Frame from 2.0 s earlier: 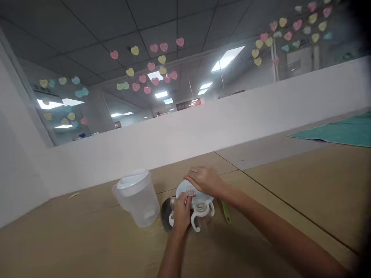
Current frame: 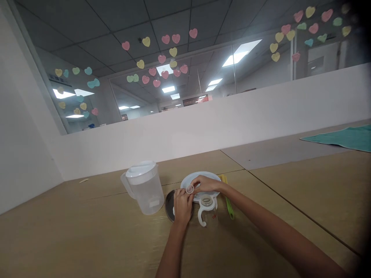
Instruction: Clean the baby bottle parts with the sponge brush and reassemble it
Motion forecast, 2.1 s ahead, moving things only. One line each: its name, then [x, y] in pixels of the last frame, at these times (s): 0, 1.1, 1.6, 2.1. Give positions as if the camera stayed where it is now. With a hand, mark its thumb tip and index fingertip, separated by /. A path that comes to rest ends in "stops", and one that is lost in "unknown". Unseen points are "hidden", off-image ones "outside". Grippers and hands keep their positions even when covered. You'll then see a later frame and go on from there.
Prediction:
white screw collar ring: hidden [180, 211] [174, 194] [184, 189]
clear silicone nipple: [190, 189] [195, 163] [201, 182] hidden
left hand: [192, 192]/[194, 194] [176, 198]/[179, 198] [169, 195]/[172, 194] [180, 195]/[183, 195]
right hand: [193, 195]/[191, 193] [196, 166]/[195, 168] [201, 190]/[196, 182] [198, 204]/[192, 186]

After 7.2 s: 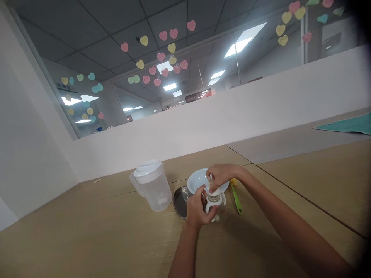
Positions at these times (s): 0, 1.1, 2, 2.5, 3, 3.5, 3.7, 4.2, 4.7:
clear baby bottle with white handles: [215, 207] [216, 206] [210, 214] [210, 214] [215, 211] [215, 210] [216, 209] [214, 211] [218, 211]
right hand: [213, 195]/[212, 185] [211, 193]/[210, 187] [205, 183]/[218, 184] [209, 186]/[210, 188] [223, 193]/[217, 190] [223, 202]/[218, 199] [221, 194]/[219, 180] [217, 196]/[214, 188] [218, 195]/[216, 189]

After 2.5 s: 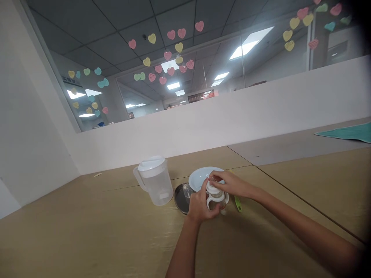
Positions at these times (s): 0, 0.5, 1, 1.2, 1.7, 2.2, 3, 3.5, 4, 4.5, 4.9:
clear baby bottle with white handles: [216, 202] [220, 199] [221, 199] [221, 198] [220, 199] [224, 198] [225, 198] [221, 200] stops
left hand: [218, 205]/[207, 178] [219, 206]/[211, 180] [218, 204]/[213, 185] [217, 205]/[212, 185] [217, 205]/[209, 179] [221, 201]/[211, 180] [221, 202]/[211, 179] [222, 202]/[210, 179] [222, 202]/[214, 183] [207, 192]/[201, 179] [188, 186]/[186, 182]
right hand: [211, 182]/[211, 184] [224, 189]/[218, 187] [224, 198]/[219, 195] [222, 191]/[220, 177] [218, 192]/[215, 185] [219, 191]/[217, 186] [222, 190]/[221, 188] [222, 191]/[214, 184] [221, 192]/[216, 186] [220, 195]/[217, 186] [219, 195]/[216, 186]

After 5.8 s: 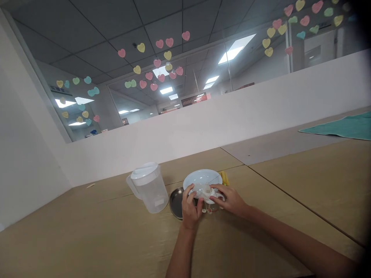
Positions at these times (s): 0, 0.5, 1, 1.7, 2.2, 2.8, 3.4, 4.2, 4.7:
white screw collar ring: [208, 192] [209, 194] [210, 194] [210, 194] [208, 194] [211, 196] [216, 198] [214, 199] [209, 196]
clear silicone nipple: [208, 188] [209, 191] [209, 190] [209, 191] [208, 190] [211, 192] [216, 193] [214, 194] [208, 191]
clear dome bottle cap: [199, 190] [200, 190] [206, 190] [209, 190] [207, 191] [211, 190] [216, 191] [227, 178] [218, 184]
left hand: [199, 199]/[197, 194] [195, 199]/[195, 194] [202, 199]/[203, 191] [208, 203]/[205, 191] [207, 203]/[203, 189] [220, 209]/[201, 184] [222, 212]/[206, 187] [222, 212]/[210, 187] [218, 208]/[205, 185]
right hand: [211, 197]/[209, 189] [211, 198]/[208, 190] [212, 199]/[208, 182] [212, 199]/[212, 193] [211, 199]/[213, 193] [211, 196]/[210, 183] [217, 197]/[215, 182] [232, 181]/[224, 174] [220, 187]/[213, 177]

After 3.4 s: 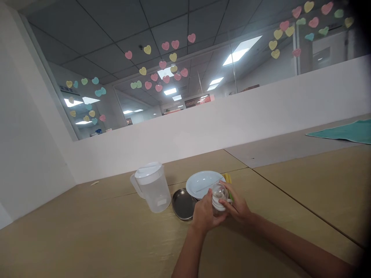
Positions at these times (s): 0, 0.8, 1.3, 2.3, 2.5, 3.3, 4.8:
clear baby bottle with white handles: [219, 208] [219, 208] [213, 206] stops
white screw collar ring: [219, 199] [217, 200] [212, 196] stops
clear silicone nipple: [219, 194] [217, 195] [211, 192] [210, 191] stops
clear dome bottle cap: [220, 192] [231, 179] [222, 185] hidden hidden hidden hidden
left hand: [224, 213]/[209, 188] [225, 213]/[213, 188] [220, 209]/[208, 185] [218, 207]/[209, 187] stops
right hand: [220, 199]/[219, 183] [236, 183]/[228, 176] [223, 188]/[216, 178] [217, 190]/[211, 179] [217, 191]/[211, 179] [217, 191]/[210, 183] [215, 195]/[209, 193]

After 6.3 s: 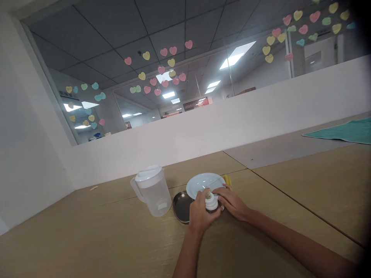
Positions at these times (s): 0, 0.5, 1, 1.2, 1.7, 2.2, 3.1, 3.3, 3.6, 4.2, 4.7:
white screw collar ring: [210, 200] [212, 195] [214, 196] [213, 196] [213, 195] [227, 175] [227, 176] [226, 178] [226, 179] [221, 182] [221, 183]
clear silicone nipple: [209, 195] [212, 192] [213, 191] [213, 191] [213, 191] [228, 174] [229, 175] [227, 178] [227, 180] hidden hidden
left hand: [219, 209]/[210, 189] [221, 209]/[200, 183] [221, 210]/[205, 184] [221, 209]/[206, 185] [222, 211]/[207, 186] [223, 210]/[208, 187] stops
right hand: [219, 197]/[212, 195] [212, 201]/[210, 191] [220, 191]/[215, 183] [218, 193]/[214, 182] [217, 197]/[211, 189] [225, 179]/[229, 171] [226, 178]/[230, 173] [224, 180]/[228, 174] [224, 182]/[228, 174] [221, 184]/[222, 185] [224, 183]/[222, 186]

